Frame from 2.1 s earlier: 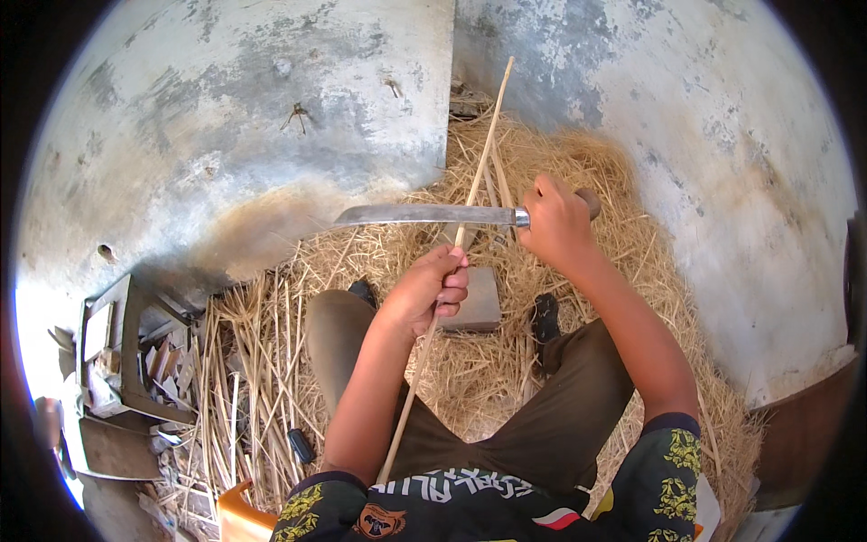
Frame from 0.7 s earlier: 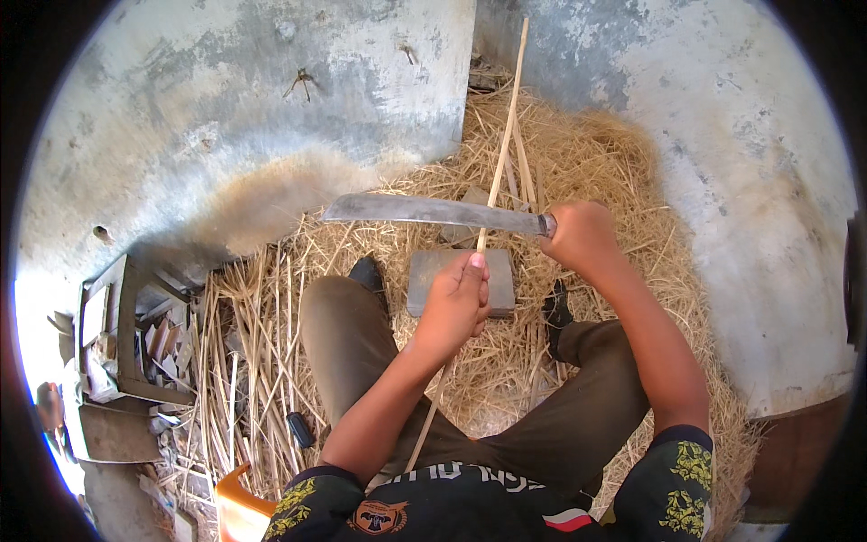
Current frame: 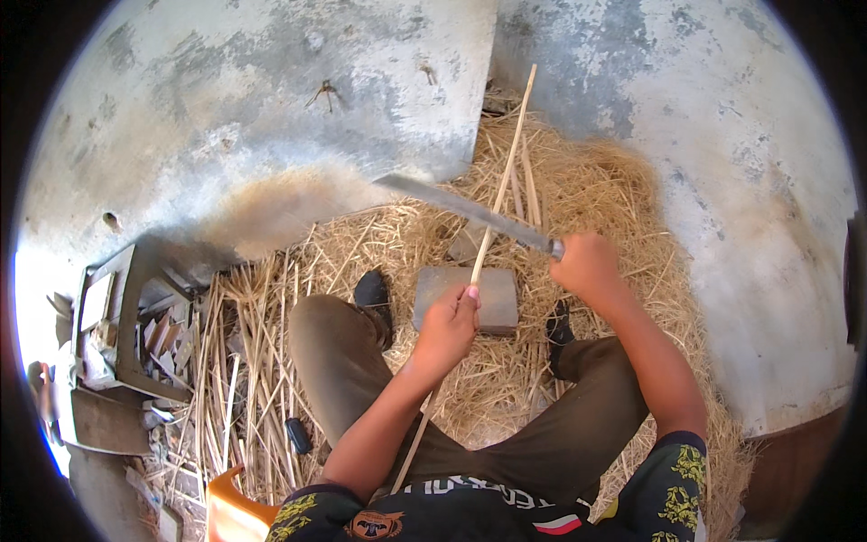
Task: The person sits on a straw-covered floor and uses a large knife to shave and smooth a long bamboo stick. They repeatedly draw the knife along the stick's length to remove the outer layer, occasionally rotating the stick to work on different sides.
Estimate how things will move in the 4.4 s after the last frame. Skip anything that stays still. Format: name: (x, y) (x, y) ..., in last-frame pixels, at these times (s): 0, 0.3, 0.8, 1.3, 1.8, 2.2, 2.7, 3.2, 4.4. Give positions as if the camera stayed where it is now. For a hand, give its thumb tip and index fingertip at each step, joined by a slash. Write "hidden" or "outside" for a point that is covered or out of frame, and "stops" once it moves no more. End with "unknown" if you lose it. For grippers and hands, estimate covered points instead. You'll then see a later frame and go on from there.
long bamboo stick: (477, 271) (489, 275) (484, 282) (501, 284) (510, 290) (515, 307) (529, 322) (520, 288) (487, 285)
large knife with wooden handle: (488, 217) (539, 155) (529, 173) (593, 156) (587, 173) (587, 173) (681, 183) (555, 183) (514, 228)
left hand: (476, 287)/(477, 307) (480, 299)/(477, 314) (475, 310)/(463, 313) (486, 320)/(477, 331) (492, 321)/(487, 344) (474, 367)/(464, 390) (472, 391)/(470, 405) (503, 320)/(507, 341) (477, 316)/(475, 335)
right hand: (558, 252)/(569, 254) (567, 224)/(576, 230) (565, 241)/(574, 245) (612, 226)/(619, 233) (619, 238)/(623, 243) (626, 240)/(631, 245) (659, 237)/(660, 249) (595, 250)/(602, 256) (566, 279)/(575, 280)

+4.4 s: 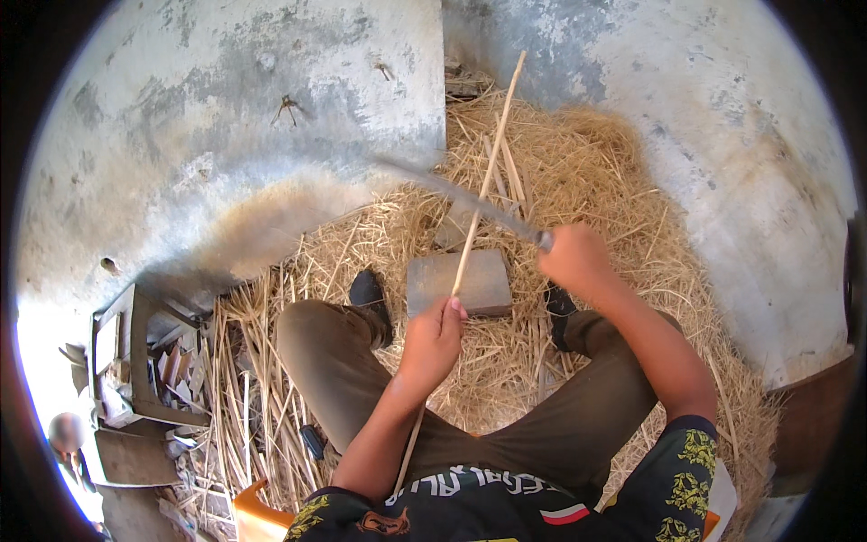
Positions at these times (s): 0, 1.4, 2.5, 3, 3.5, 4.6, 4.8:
long bamboo stick: (462, 268) (451, 282) (459, 269) (486, 266) (469, 240) (501, 256) (483, 244)
large knife with wooden handle: (485, 207) (441, 255) (470, 228) (565, 145) (427, 255) (529, 157) (453, 254)
left hand: (456, 301)/(458, 319) (451, 307)/(442, 317) (453, 309)/(452, 327) (472, 321)/(472, 340) (451, 301)/(452, 332) (480, 327)/(481, 351) (461, 323)/(467, 334)
right hand: (546, 251)/(557, 251) (522, 275)/(529, 268) (552, 238)/(562, 237) (597, 209)/(604, 216) (518, 279)/(524, 268) (584, 218)/(593, 220) (544, 271)/(551, 259)

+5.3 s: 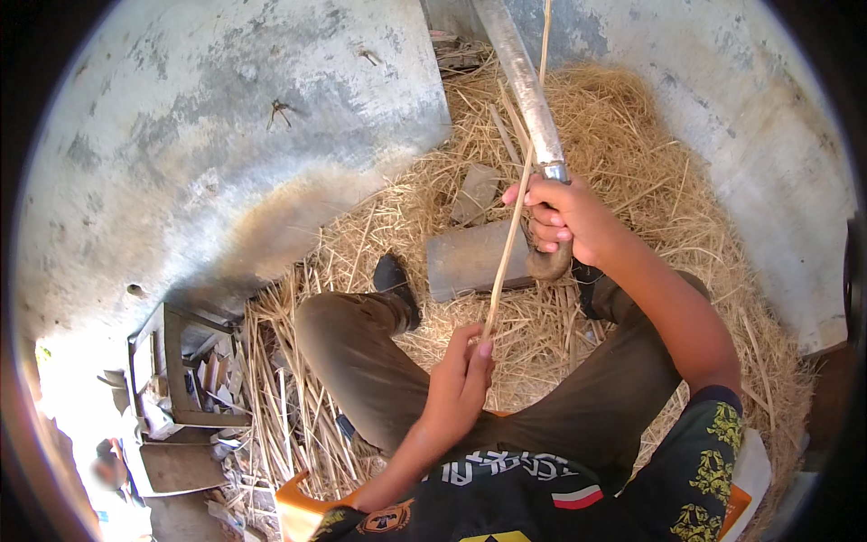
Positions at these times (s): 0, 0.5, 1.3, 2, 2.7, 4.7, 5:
long bamboo stick: (511, 237) (526, 234) (477, 226) (479, 253) (480, 261) (498, 252) (499, 262)
large knife with wooden handle: (535, 111) (559, 107) (447, 246) (466, 229) (461, 236) (490, 200) (534, 149)
left hand: (487, 346)/(490, 338) (476, 333)/(503, 352) (473, 271)/(481, 292) (476, 283)/(487, 297) (481, 283)/(489, 299) (492, 299)/(498, 314) (490, 300)/(493, 312)
right hand: (528, 197)/(507, 201) (545, 176)/(535, 188) (527, 252)/(534, 239) (533, 245)/(537, 235) (537, 247)/(543, 242) (562, 230)/(570, 228) (580, 204)/(585, 202)

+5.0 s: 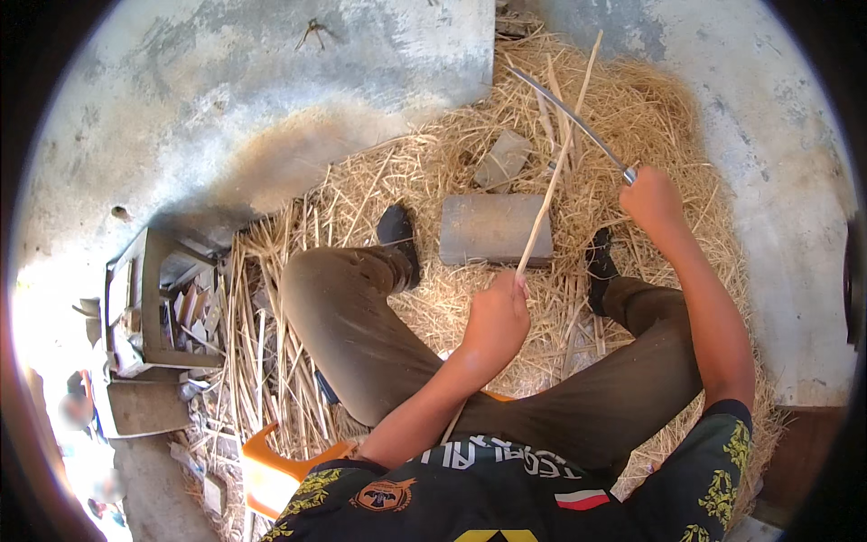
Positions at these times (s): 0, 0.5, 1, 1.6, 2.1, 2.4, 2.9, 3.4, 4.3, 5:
long bamboo stick: (532, 238) (548, 212) (547, 209) (557, 200) (551, 207) (537, 210) (613, 247) (574, 205) (635, 213) (594, 205)
large knife with wooden handle: (585, 130) (603, 96) (527, 152) (597, 84) (540, 148) (572, 120) (692, 138) (554, 167) (711, 93) (617, 103)
left hand: (516, 277)/(515, 290) (522, 276)/(523, 299) (522, 271)/(519, 302) (519, 273)/(518, 303) (523, 274)/(520, 302) (515, 270)/(515, 299) (563, 314)/(553, 340) (527, 287)/(518, 323) (562, 318)/(543, 354) (535, 307)/(522, 330)
right hand: (621, 198)/(624, 197) (630, 164)/(636, 169) (601, 185)/(609, 185) (633, 164)/(635, 167) (613, 187)/(618, 183) (617, 186)/(625, 185) (675, 146)/(679, 158) (639, 173)/(647, 175) (699, 148)/(701, 163) (666, 171)/(671, 179)

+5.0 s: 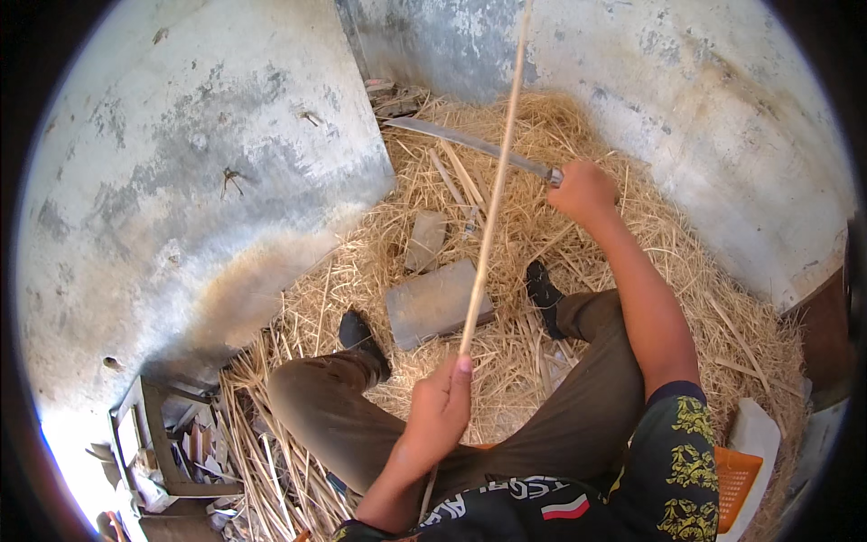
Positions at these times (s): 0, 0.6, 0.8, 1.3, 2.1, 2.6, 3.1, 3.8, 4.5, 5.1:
long bamboo stick: (485, 257) (328, 247) (424, 224) (443, 252) (445, 277) (441, 262) (472, 288) (457, 286) (480, 273) (487, 281)
large knife with wooden handle: (494, 150) (538, 59) (534, 53) (411, 278) (427, 232) (411, 288) (502, 169) (453, 225) (501, 142) (472, 185)
left hand: (462, 361)/(463, 383) (336, 307)/(352, 313) (414, 267)/(433, 274) (446, 292)/(456, 314) (448, 302)/(458, 330) (445, 301)/(456, 329) (469, 309)/(478, 336) (457, 309)/(457, 339) (473, 319)/(477, 352) (481, 330)/(485, 362)
right hand: (559, 189)/(569, 192) (558, 128)/(573, 151) (537, 137)/(553, 162) (489, 253)/(498, 245) (510, 243)/(522, 241) (496, 258)/(507, 251) (538, 218)/(549, 217) (527, 238)/(537, 236) (563, 186)/(572, 190) (546, 197)/(558, 198)

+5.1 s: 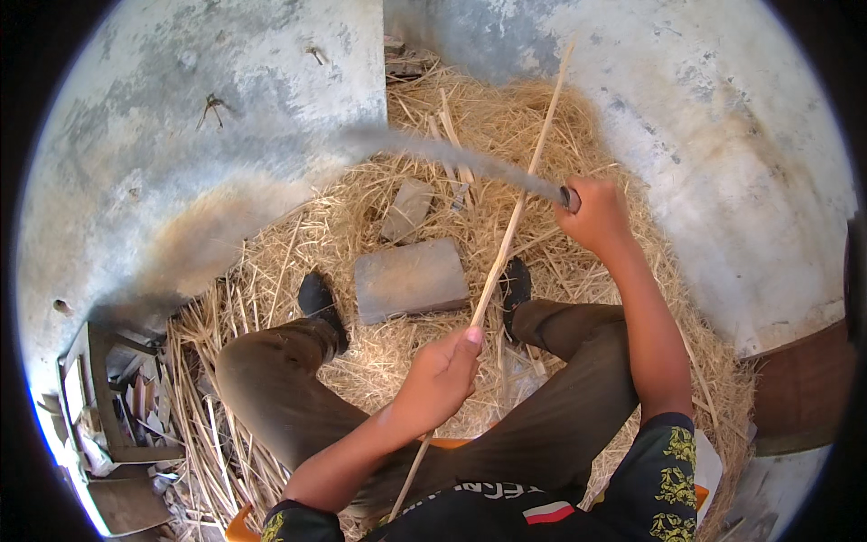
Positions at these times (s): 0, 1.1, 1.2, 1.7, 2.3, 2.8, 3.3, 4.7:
long bamboo stick: (493, 278) (510, 277) (500, 274) (515, 260) (542, 289) (542, 289) (512, 283) (472, 328)
large knife with wooden handle: (485, 165) (541, 142) (529, 144) (603, 110) (626, 115) (631, 120) (617, 169) (505, 151)
left hand: (479, 332)/(476, 366) (487, 347)/(476, 381) (479, 338)/(471, 376) (481, 347)/(470, 387) (502, 366)/(488, 397) (498, 364)/(481, 400) (431, 446)/(423, 472) (406, 487)/(406, 509)
right hand: (562, 198)/(573, 202) (595, 187)/(602, 191) (588, 187)/(596, 191) (601, 165)/(607, 183) (624, 176)/(631, 192) (636, 180)/(641, 195) (607, 188)/(613, 199) (570, 202)/(580, 203)

